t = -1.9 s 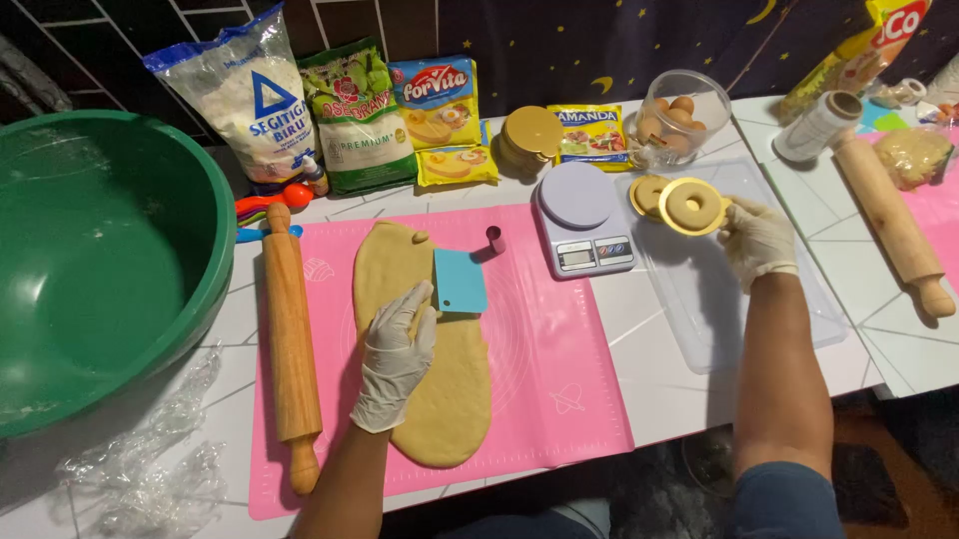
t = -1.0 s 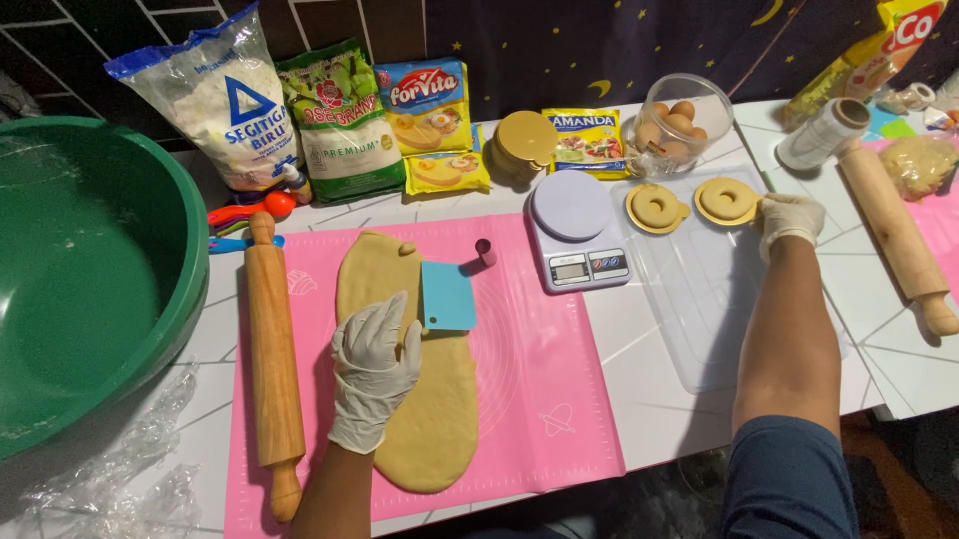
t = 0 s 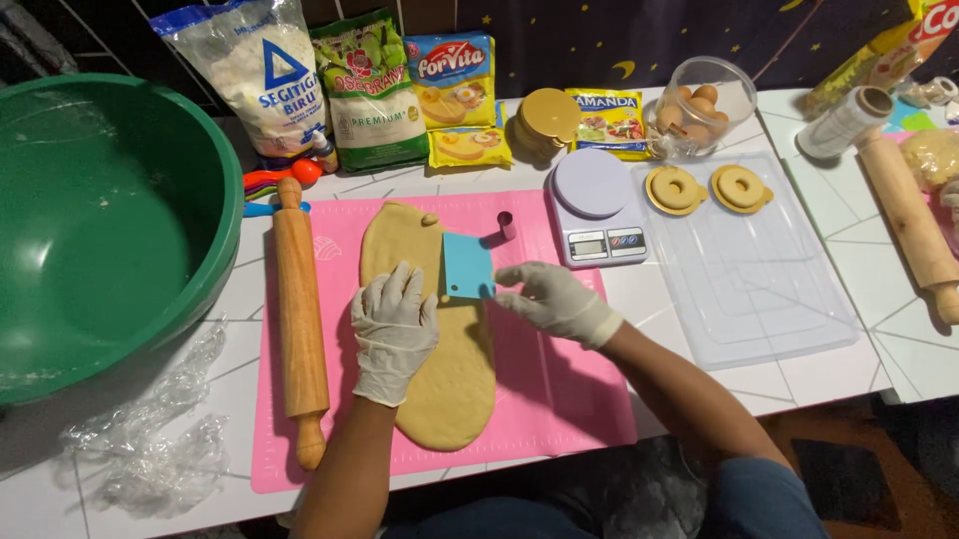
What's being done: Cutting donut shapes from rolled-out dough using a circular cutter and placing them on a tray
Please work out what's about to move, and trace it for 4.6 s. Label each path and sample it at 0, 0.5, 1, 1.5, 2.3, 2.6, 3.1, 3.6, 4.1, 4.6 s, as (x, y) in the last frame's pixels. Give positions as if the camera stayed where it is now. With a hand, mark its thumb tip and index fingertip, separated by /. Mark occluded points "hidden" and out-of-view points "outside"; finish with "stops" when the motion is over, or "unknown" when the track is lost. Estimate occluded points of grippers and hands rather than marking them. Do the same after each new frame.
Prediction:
blue dough scraper: (468, 266) (471, 239) (432, 216) (418, 251) (418, 251) (409, 237) (380, 191) (380, 197) (386, 202) (426, 186)
small metal tube cutter: (506, 225) (506, 225) (506, 225) (511, 210) (518, 187) (524, 193) stops
left hand: (431, 297)/(418, 271) (416, 275)/(401, 253) (417, 262)/(394, 235) (411, 275)/(398, 259) (412, 282)/(399, 266) (401, 272)/(399, 252) (417, 265)/(399, 234) (418, 264)/(396, 231) (415, 276)/(397, 242) (416, 266)/(397, 235)
right hand: (501, 296)/(496, 275) (479, 290)/(468, 236) (453, 241)/(433, 187) (463, 238)/(437, 209) (483, 204)/(491, 173) (444, 269)/(425, 231) (409, 204)/(368, 165) (402, 223)/(400, 210) (423, 229)/(421, 231) (437, 212)/(441, 162)

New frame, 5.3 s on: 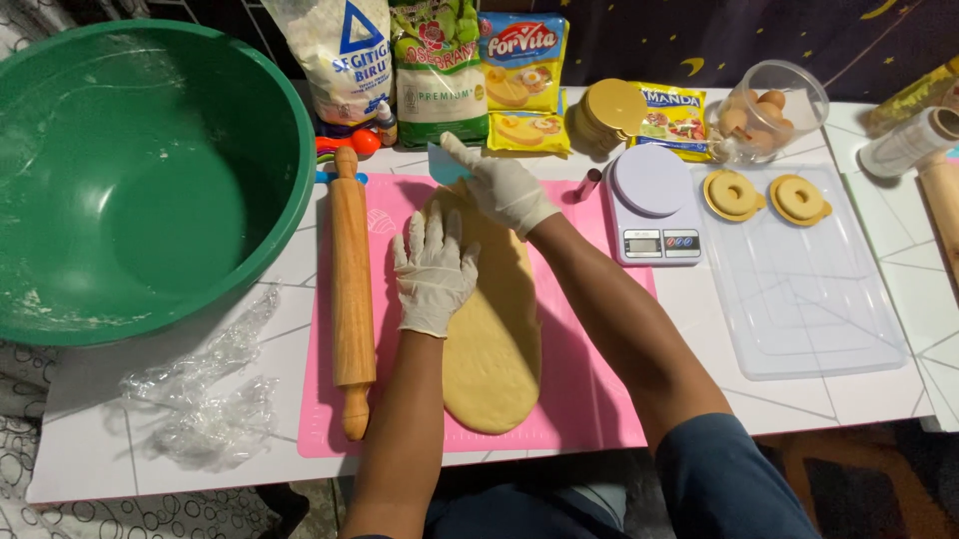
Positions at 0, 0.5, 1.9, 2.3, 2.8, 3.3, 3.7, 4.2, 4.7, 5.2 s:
blue dough scraper: (447, 165) (480, 189) (508, 244) (510, 249) (502, 242) (520, 256) stops
strip of dough: (475, 194) (475, 194) (475, 194) (475, 194) (475, 194) (476, 194) (475, 190) (618, 139) (661, 162) (665, 191)
left hand: (475, 247)/(454, 212) (474, 246)/(453, 213) (499, 271)/(507, 243) (504, 278)/(505, 267) (483, 265)/(486, 249) stops
right hand: (470, 184)/(447, 140) (499, 207)/(494, 191) (522, 238)/(513, 217) (527, 242)/(518, 220) (507, 277)/(500, 265) (486, 205)/(473, 194) (495, 195)/(487, 193) (626, 153)/(629, 134) (656, 166)/(655, 179) (663, 206)/(661, 213)

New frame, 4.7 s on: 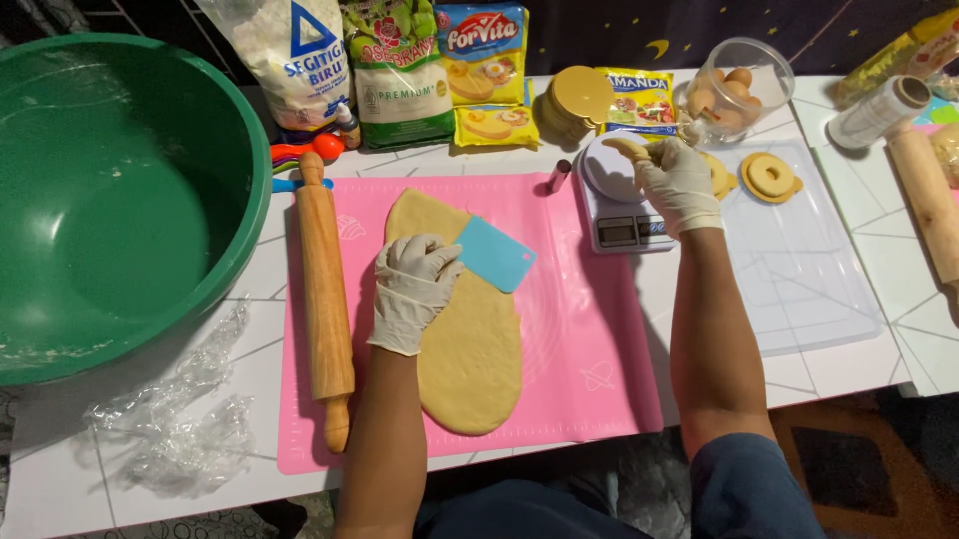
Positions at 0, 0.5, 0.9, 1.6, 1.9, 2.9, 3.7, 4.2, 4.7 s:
blue dough scraper: (494, 253) (494, 253) (494, 253) (494, 253) (494, 253) (494, 253) (482, 249) (516, 205) (480, 201)
strip of dough: (629, 150) (635, 179) (629, 188) (635, 155) (634, 150) (621, 162) stops
left hand: (460, 266)/(458, 255) (460, 267)/(458, 255) (460, 268)/(459, 255) (460, 268)/(458, 254) (461, 265)/(458, 254) (462, 261)/(455, 247) (464, 262)/(454, 246) (461, 263)/(455, 246) (469, 270)/(457, 236)
right hand: (624, 154)/(625, 167) (634, 194)/(633, 201) (629, 200)/(623, 213) (633, 172)/(630, 172) (631, 161)/(625, 170) (633, 160)/(641, 144) (495, 284)/(493, 233) (532, 224)/(531, 212) (501, 226)/(484, 171)

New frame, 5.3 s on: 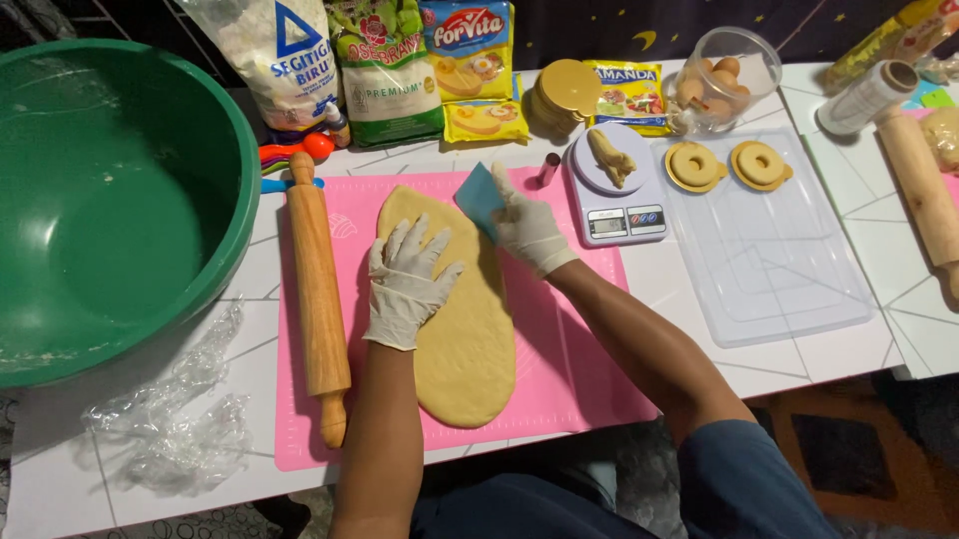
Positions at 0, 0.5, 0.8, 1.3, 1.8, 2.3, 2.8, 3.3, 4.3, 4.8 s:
blue dough scraper: (479, 199) (457, 254) (472, 256) stops
strip of dough: (611, 157) (611, 157) (611, 157) (611, 157) (611, 157) (611, 157) (611, 157) (603, 155) (584, 198) (525, 252)
small dough scrap: hidden (480, 235) (478, 224) (605, 159) hidden hidden hidden hidden hidden hidden
left hand: (460, 268)/(446, 237) (423, 242)/(421, 224) (456, 258)/(438, 236) (451, 259)/(438, 238) (451, 258)/(438, 236) (448, 257)/(437, 236) (449, 258)/(437, 236) (450, 258)/(437, 236) (454, 256)/(440, 236) (451, 250)/(440, 232)
right hand: (496, 215)/(496, 172) (479, 281)/(472, 272) (478, 230)/(476, 222) (593, 157)/(616, 157) (495, 278)/(496, 270) (486, 270)/(480, 265) (503, 257)/(506, 265) (603, 167)/(603, 159) (572, 203)/(576, 183) (531, 280)/(509, 241)

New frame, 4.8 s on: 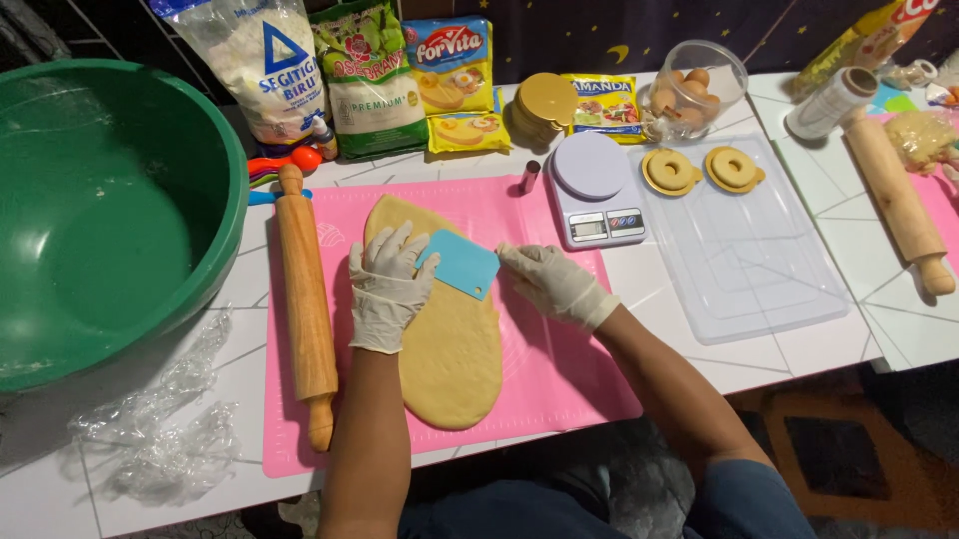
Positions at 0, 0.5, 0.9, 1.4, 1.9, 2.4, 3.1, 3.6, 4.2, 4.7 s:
strip of dough: (506, 255) (525, 292) (515, 284) (542, 299) (537, 308) (539, 301) (540, 300) (518, 282) (527, 294) (531, 299)
wooden rolling pin: (306, 299) (306, 299) (292, 295) (298, 284) (292, 280) (288, 275) stops
left hand: (436, 256)/(425, 240) (452, 289)/(438, 260) (422, 309)/(403, 272) (417, 319)/(402, 285) (416, 317)/(404, 284) (412, 317)/(403, 282) stops
right hand: (515, 283)/(492, 246) (537, 322)/(522, 287) (530, 300)/(510, 283) (551, 317)/(533, 306) (545, 333)/(539, 294) (554, 320)/(550, 288) (542, 340)/(524, 322) (530, 287)/(518, 294) (520, 323)/(515, 289) (556, 324)/(537, 298)

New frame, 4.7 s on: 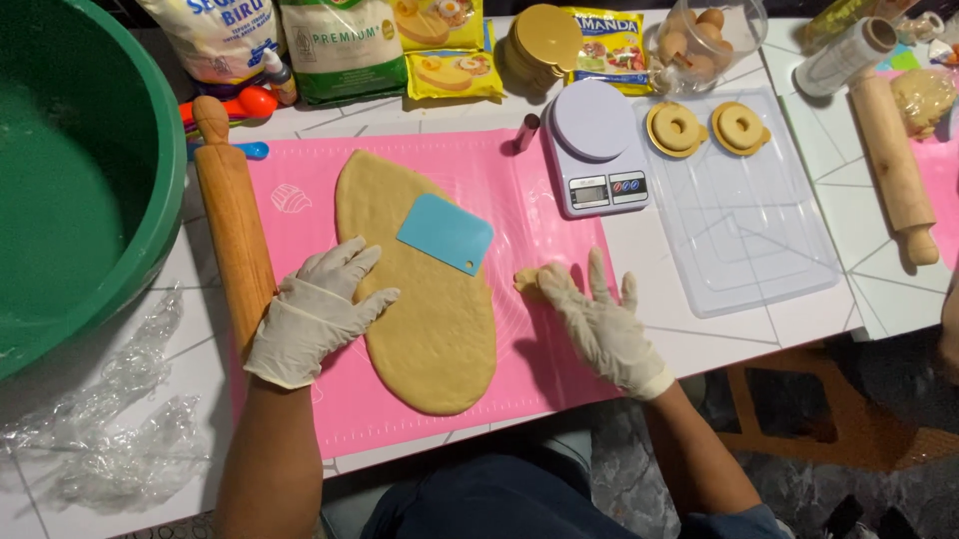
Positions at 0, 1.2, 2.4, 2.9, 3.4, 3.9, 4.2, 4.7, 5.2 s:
right hand: (555, 302)/(533, 272) (576, 290)/(552, 261) (519, 304)/(510, 277) (532, 321)/(522, 285) (575, 323)/(553, 289) (543, 323)/(534, 287) (551, 317)/(532, 280) (534, 305)/(517, 274) (535, 289)/(512, 268)

